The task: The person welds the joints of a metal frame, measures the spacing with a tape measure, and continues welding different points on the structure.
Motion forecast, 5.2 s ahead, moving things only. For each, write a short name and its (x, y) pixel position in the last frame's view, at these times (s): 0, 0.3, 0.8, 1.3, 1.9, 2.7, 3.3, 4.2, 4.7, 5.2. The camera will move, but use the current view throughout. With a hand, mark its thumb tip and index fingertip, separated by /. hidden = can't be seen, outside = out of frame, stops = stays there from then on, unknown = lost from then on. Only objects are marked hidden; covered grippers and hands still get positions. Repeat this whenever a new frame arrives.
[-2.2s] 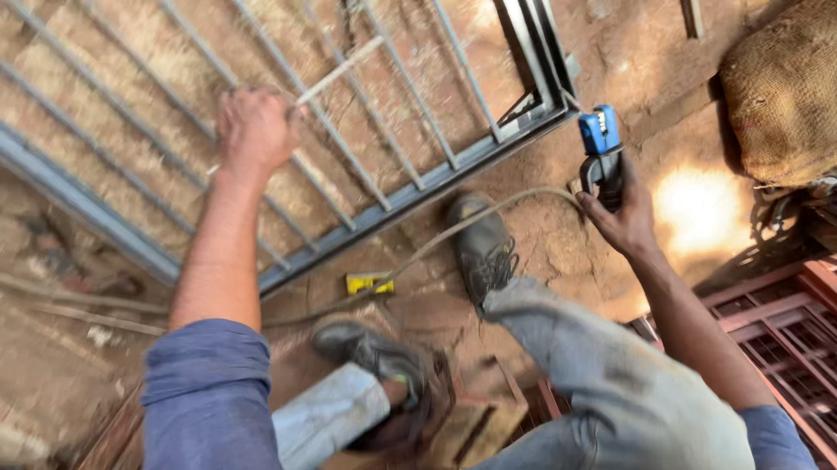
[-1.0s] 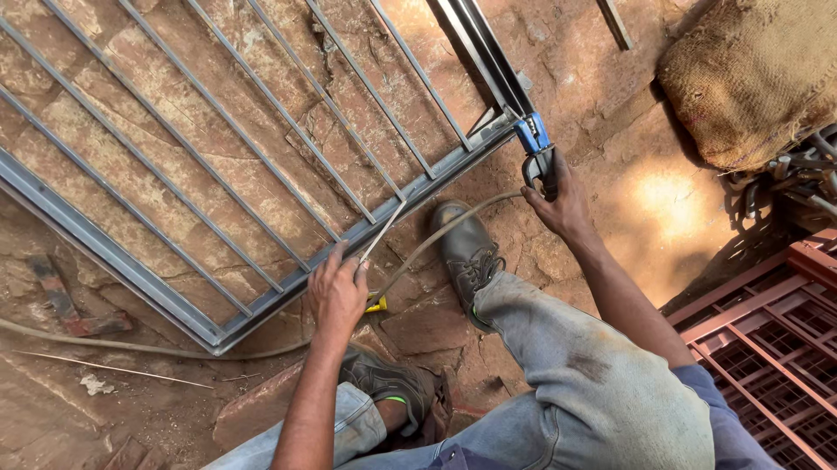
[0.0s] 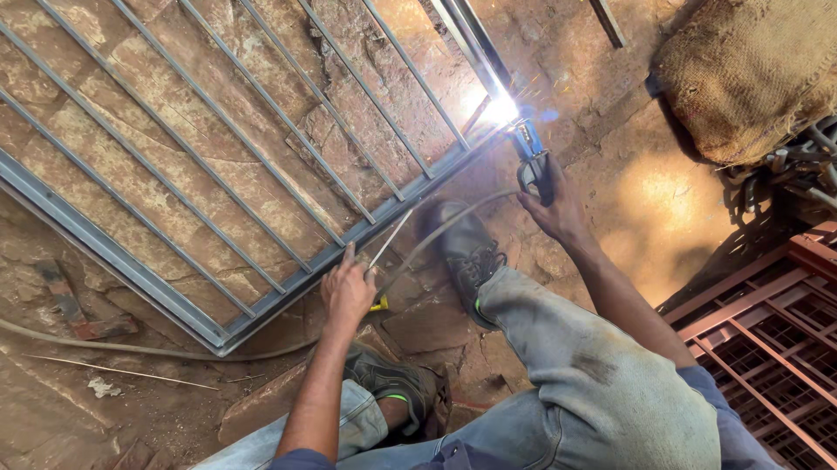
blue and black welding electrode holder: (532, 158) (532, 159) (538, 154) (537, 155) (500, 167) (199, 326) (228, 335) stops
thin silver metal rod: (377, 257) (374, 256) (378, 254) (376, 253) (127, 386) outside outside outside outside outside
left hand: (371, 272)/(365, 269) (370, 272)/(363, 269) (375, 271)/(366, 267) (372, 269)/(365, 265) (183, 346)/(175, 337) (59, 452)/(62, 454) (72, 417)/(74, 421) (82, 416)/(92, 417) (67, 423)/(52, 414) (80, 432)/(81, 425)
right hand: (521, 196)/(551, 149) (521, 198)/(554, 152) (526, 194)/(558, 145) (525, 194)/(551, 152) (501, 199)/(515, 159) (245, 323)/(232, 277) (277, 328)/(237, 304) (281, 323)/(241, 299) (270, 321)/(231, 303) (275, 323)/(247, 308)

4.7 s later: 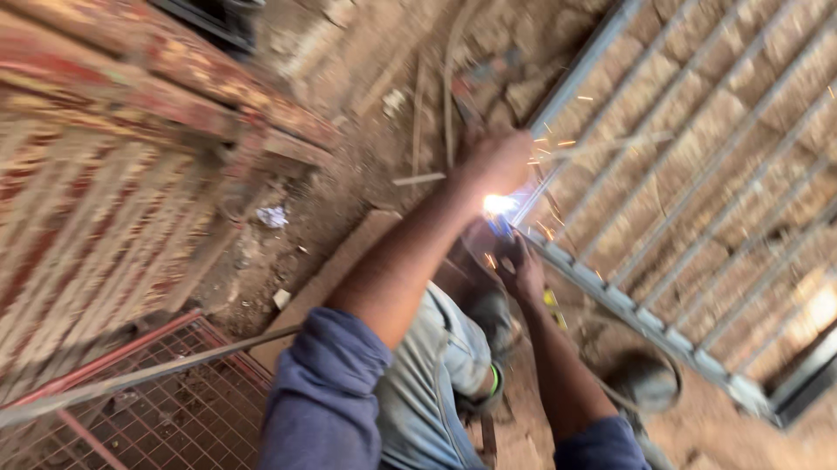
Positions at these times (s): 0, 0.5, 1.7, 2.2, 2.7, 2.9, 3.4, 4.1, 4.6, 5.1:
blue and black welding electrode holder: (505, 240) (521, 245) hidden (696, 439) (702, 458) (692, 443) stops
thin silver metal rod: (536, 158) (540, 177) outside outside (424, 203) (415, 216) (440, 238) (426, 207) stops
blue tape measure: hidden hidden hidden hidden hidden hidden hidden (582, 244) (697, 252) (728, 327)
left hand: (522, 163)/(526, 147) (525, 182)/(523, 177) outside outside (425, 198)/(418, 193) (416, 213)/(409, 210) (430, 227)/(420, 223) (581, 213)/(585, 219) (676, 175)/(699, 154) (500, 119)/(489, 122)
right hand: (497, 265)/(516, 231) (505, 275)/(518, 249) (747, 440)/(751, 447) (738, 450)/(748, 459) (730, 418)/(748, 429) (665, 348)/(690, 349) (510, 342)/(523, 321) (579, 240)/(588, 224) (686, 248)/(700, 218) (713, 334)/(726, 299)

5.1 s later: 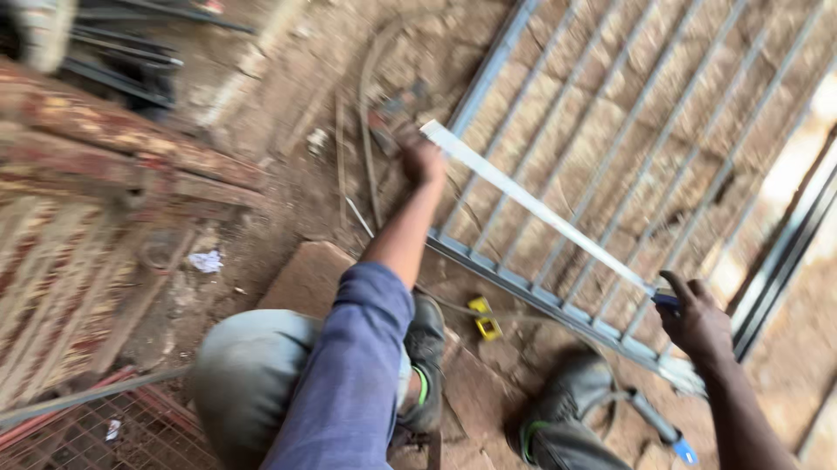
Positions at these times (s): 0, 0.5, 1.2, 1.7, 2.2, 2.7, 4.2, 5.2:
blue tape measure: (670, 302) (672, 312) (668, 309) (674, 307) (672, 307) (669, 308) (702, 337) (733, 362)
left hand: (433, 135)/(425, 138) (453, 229)/(445, 234) (449, 231)/(438, 232) (449, 233)/(438, 235) (449, 231)/(438, 235) (448, 233)/(439, 236) (477, 253)/(467, 257) (495, 258)/(477, 249)
right hand: (658, 311)/(664, 276) (664, 316)/(655, 309) (659, 315)/(652, 305) (666, 312)/(658, 303) (666, 313)/(657, 304) (663, 313)/(654, 305) (695, 342)/(684, 333) (722, 363)/(717, 355)

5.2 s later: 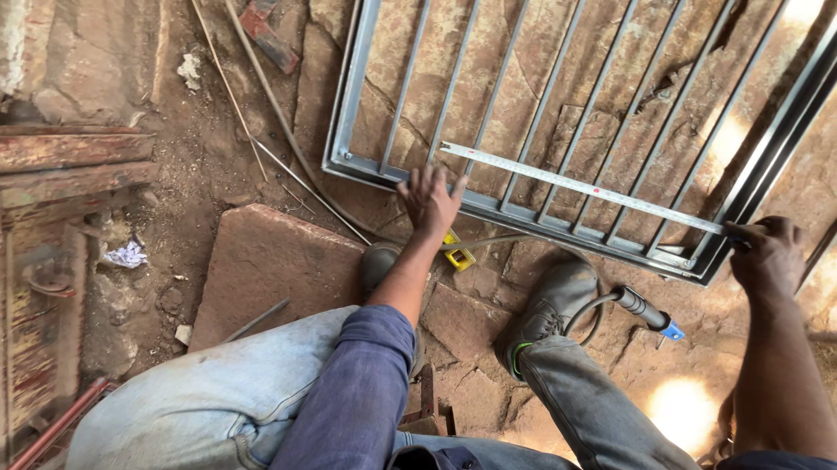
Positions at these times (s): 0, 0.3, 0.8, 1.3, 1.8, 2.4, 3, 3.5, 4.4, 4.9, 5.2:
blue tape measure: (743, 236) (732, 238) (733, 240) (737, 245) (681, 242) (667, 234) (663, 236) (663, 236) (695, 254) (691, 257) (737, 274)
left hand: (460, 177)/(439, 168) (469, 183)/(457, 182) (469, 186)/(459, 186) (471, 171)/(454, 174) (485, 149)/(479, 177) (504, 202)/(492, 202) (500, 203)/(489, 204) (497, 203)/(485, 202) (532, 226)/(521, 218) (530, 224)/(519, 216) (548, 230)/(537, 211)
right hand: (730, 239)/(725, 231) (718, 242)/(714, 236) (720, 242)/(715, 238) (721, 251)/(716, 242) (684, 251)/(665, 230) (670, 243)/(645, 228) (672, 250)/(642, 233) (670, 246)/(642, 234) (697, 267)/(672, 248) (694, 272)/(669, 251) (735, 283)/(716, 274)

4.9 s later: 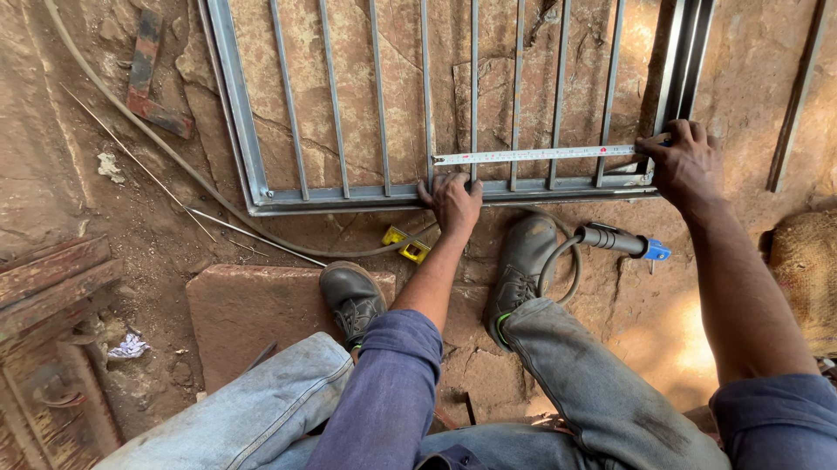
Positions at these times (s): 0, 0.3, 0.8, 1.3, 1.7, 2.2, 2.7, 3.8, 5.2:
blue tape measure: (659, 144) (720, 140) (702, 153) (701, 151) (719, 149) (498, 168) (406, 244) (353, 146) (356, 137)
left hand: (480, 183)/(467, 179) (491, 183)/(474, 169) (515, 186)/(498, 176) (516, 183)/(503, 178) (524, 183)/(506, 173) (490, 146)/(496, 158) (441, 233)/(436, 238) (371, 150)/(360, 146) (374, 143)/(363, 139)
right hand: (669, 158)/(634, 148) (722, 150)/(697, 149) (710, 161)/(677, 158) (712, 161)/(676, 152) (713, 160)/(690, 162) (503, 189)/(508, 157) (542, 172)/(537, 157) (541, 176)/(548, 173) (583, 169)/(609, 157)

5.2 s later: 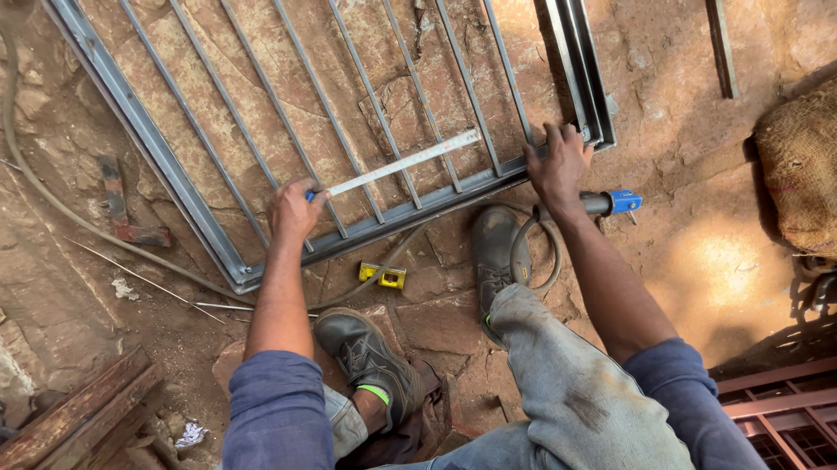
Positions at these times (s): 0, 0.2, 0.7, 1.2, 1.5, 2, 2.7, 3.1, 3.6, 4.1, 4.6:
blue and black welding electrode holder: (598, 204) (598, 204) (598, 204) (598, 204) (598, 204) (598, 204) (598, 204) (598, 204) (592, 192) (600, 131) hidden
blue tape measure: (309, 197) (322, 189) (345, 179) (344, 179) (349, 175) (387, 160) (389, 163) (379, 166) (322, 258) (71, 395) outside
left hand: (325, 196)/(317, 196) (340, 187)/(332, 187) (357, 179)/(350, 178) (359, 179)/(351, 178) (366, 173)/(357, 170) (397, 160)/(388, 153) (399, 161)/(390, 156) (394, 164)/(383, 163) (345, 255)/(330, 242) (82, 380)/(72, 375) outside
right hand: (523, 146)/(545, 124) (525, 149)/(535, 142) (524, 145)/(532, 143) (523, 144)/(533, 142) (525, 145)/(536, 142) (525, 144)/(534, 140) (527, 140)/(536, 137) (533, 148)/(555, 124) (583, 187)/(599, 194) (587, 167)/(579, 159) (457, 131)/(440, 122)

